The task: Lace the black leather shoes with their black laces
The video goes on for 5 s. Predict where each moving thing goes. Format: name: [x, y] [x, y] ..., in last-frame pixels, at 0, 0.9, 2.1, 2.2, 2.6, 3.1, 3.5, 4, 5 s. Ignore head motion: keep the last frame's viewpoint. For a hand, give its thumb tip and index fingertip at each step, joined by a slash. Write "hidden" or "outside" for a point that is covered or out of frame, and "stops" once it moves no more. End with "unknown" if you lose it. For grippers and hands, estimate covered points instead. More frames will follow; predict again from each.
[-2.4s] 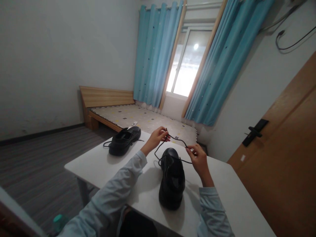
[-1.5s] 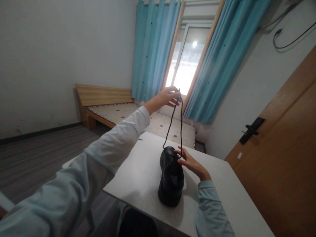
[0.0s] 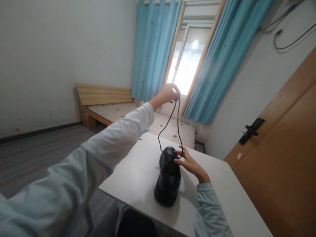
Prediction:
black shoelace: [178, 125] [157, 148] [161, 152] [161, 152] [175, 148] [182, 148] [185, 150] [184, 151] [180, 156]
left hand: [182, 94]/[180, 94] [167, 141]/[166, 141] [166, 154]/[165, 152] [168, 152]/[167, 149] [171, 161]/[175, 144] [171, 161]/[173, 140] [170, 159]/[174, 146] [177, 155]/[181, 152] [176, 154]/[177, 155]
right hand: [175, 160]/[178, 146] [171, 156]/[168, 153] [169, 153]/[168, 153] [169, 152]/[169, 154] [177, 144]/[178, 147] [215, 140]/[217, 143] [228, 139]/[231, 143] [200, 140]/[199, 141] [182, 157]/[181, 157]

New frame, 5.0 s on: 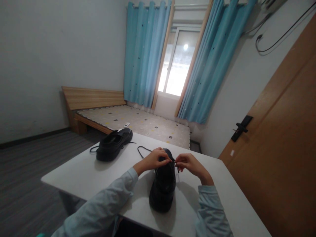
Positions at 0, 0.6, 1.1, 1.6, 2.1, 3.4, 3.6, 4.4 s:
black shoelace: [175, 163] [174, 162] [174, 162] [171, 158] [161, 155] [162, 162] [164, 162] [170, 159]
left hand: [171, 162]/[172, 162] [169, 163]/[172, 162] [169, 165]/[170, 161] [169, 157]/[169, 158] [155, 136]/[154, 140] [166, 165]/[162, 162] [167, 166]/[163, 163] [166, 172]/[170, 152]
right hand: [176, 164]/[175, 164] [176, 164]/[174, 165] [173, 163]/[173, 158] [170, 170]/[170, 158] [171, 172]/[168, 157] [168, 166]/[166, 167] [166, 166]/[165, 166] [173, 161]/[175, 163]

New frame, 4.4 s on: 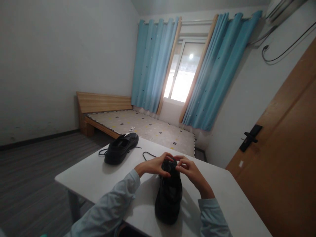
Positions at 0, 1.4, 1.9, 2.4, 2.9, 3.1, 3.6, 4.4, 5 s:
black shoelace: [173, 166] [164, 172] [165, 170] [164, 167] [171, 167] [171, 166] [179, 161] [179, 169] [179, 169]
left hand: [169, 179]/[174, 159] [157, 153]/[159, 153] [159, 159]/[158, 161] [164, 149]/[166, 150] [173, 162]/[173, 161] [175, 163]/[174, 161] [174, 168]/[173, 166] [174, 169]/[172, 169] [173, 169]/[174, 167]
right hand: [176, 168]/[178, 171] [186, 178]/[180, 175] [179, 161]/[180, 162] [180, 158]/[178, 155] [175, 161]/[174, 161] [176, 163]/[174, 163] [186, 160]/[190, 161] [179, 171]/[182, 170] [177, 170]/[183, 172]

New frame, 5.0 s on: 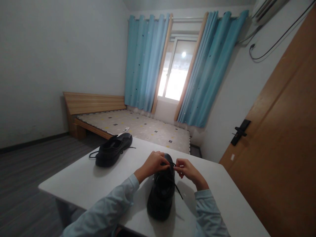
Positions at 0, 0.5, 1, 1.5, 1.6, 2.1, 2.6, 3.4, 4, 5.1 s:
black shoelace: [173, 167] [173, 167] [172, 162] [177, 154] [176, 154] [168, 161] [162, 162] [160, 163] hidden [160, 168]
left hand: [168, 167]/[169, 165] [167, 168]/[168, 167] [169, 164]/[169, 163] [166, 153]/[165, 155] [166, 152]/[164, 154] [154, 140]/[153, 142] [145, 135]/[145, 138] [137, 132]/[137, 134] unknown
right hand: [172, 168]/[178, 169] [172, 168]/[178, 169] [173, 161]/[174, 161] [186, 153]/[186, 156] [185, 151]/[182, 155] [179, 163]/[179, 167] [174, 166]/[175, 168] [176, 171]/[178, 171] [169, 162]/[169, 167] [168, 165]/[164, 171]

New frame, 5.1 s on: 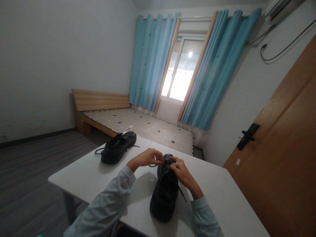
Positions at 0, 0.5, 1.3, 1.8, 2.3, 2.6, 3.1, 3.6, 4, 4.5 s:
black shoelace: [163, 167] [163, 167] [163, 168] [163, 168] [167, 168] [171, 165] [175, 162] [177, 164] [178, 165] [179, 167]
left hand: [163, 165]/[164, 164] [163, 164]/[164, 163] [165, 167]/[164, 165] [166, 166]/[165, 163] [167, 163]/[164, 162] [168, 160]/[165, 160] [167, 165]/[168, 160] [169, 180]/[176, 159] [169, 178]/[175, 162] [174, 172]/[174, 166]
right hand: [171, 166]/[167, 171] [171, 166]/[166, 169] [170, 166]/[166, 169] [169, 165]/[167, 168] [174, 160]/[172, 165] [182, 154]/[179, 156] [195, 150]/[192, 152] [206, 148]/[204, 152] [214, 147]/[211, 154] [189, 157]/[187, 159]

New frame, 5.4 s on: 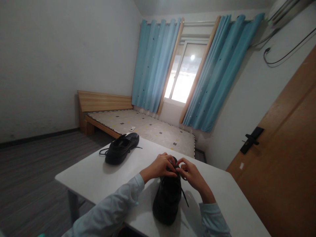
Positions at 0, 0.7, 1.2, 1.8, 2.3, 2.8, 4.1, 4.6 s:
black shoelace: [178, 173] [178, 175] [174, 169] [170, 176] [168, 180] stops
left hand: [177, 178]/[176, 173] [176, 176]/[175, 174] [172, 157]/[171, 160] [172, 163]/[170, 164] [164, 179]/[163, 179] [171, 160]/[168, 164] [170, 163]/[165, 164] [168, 163]/[163, 165]
right hand: [176, 169]/[177, 167] [173, 181]/[175, 165] [176, 186]/[172, 164] [175, 186]/[172, 165] [175, 187]/[172, 166] [178, 165]/[177, 167] [177, 164]/[179, 168] [178, 167]/[181, 171]

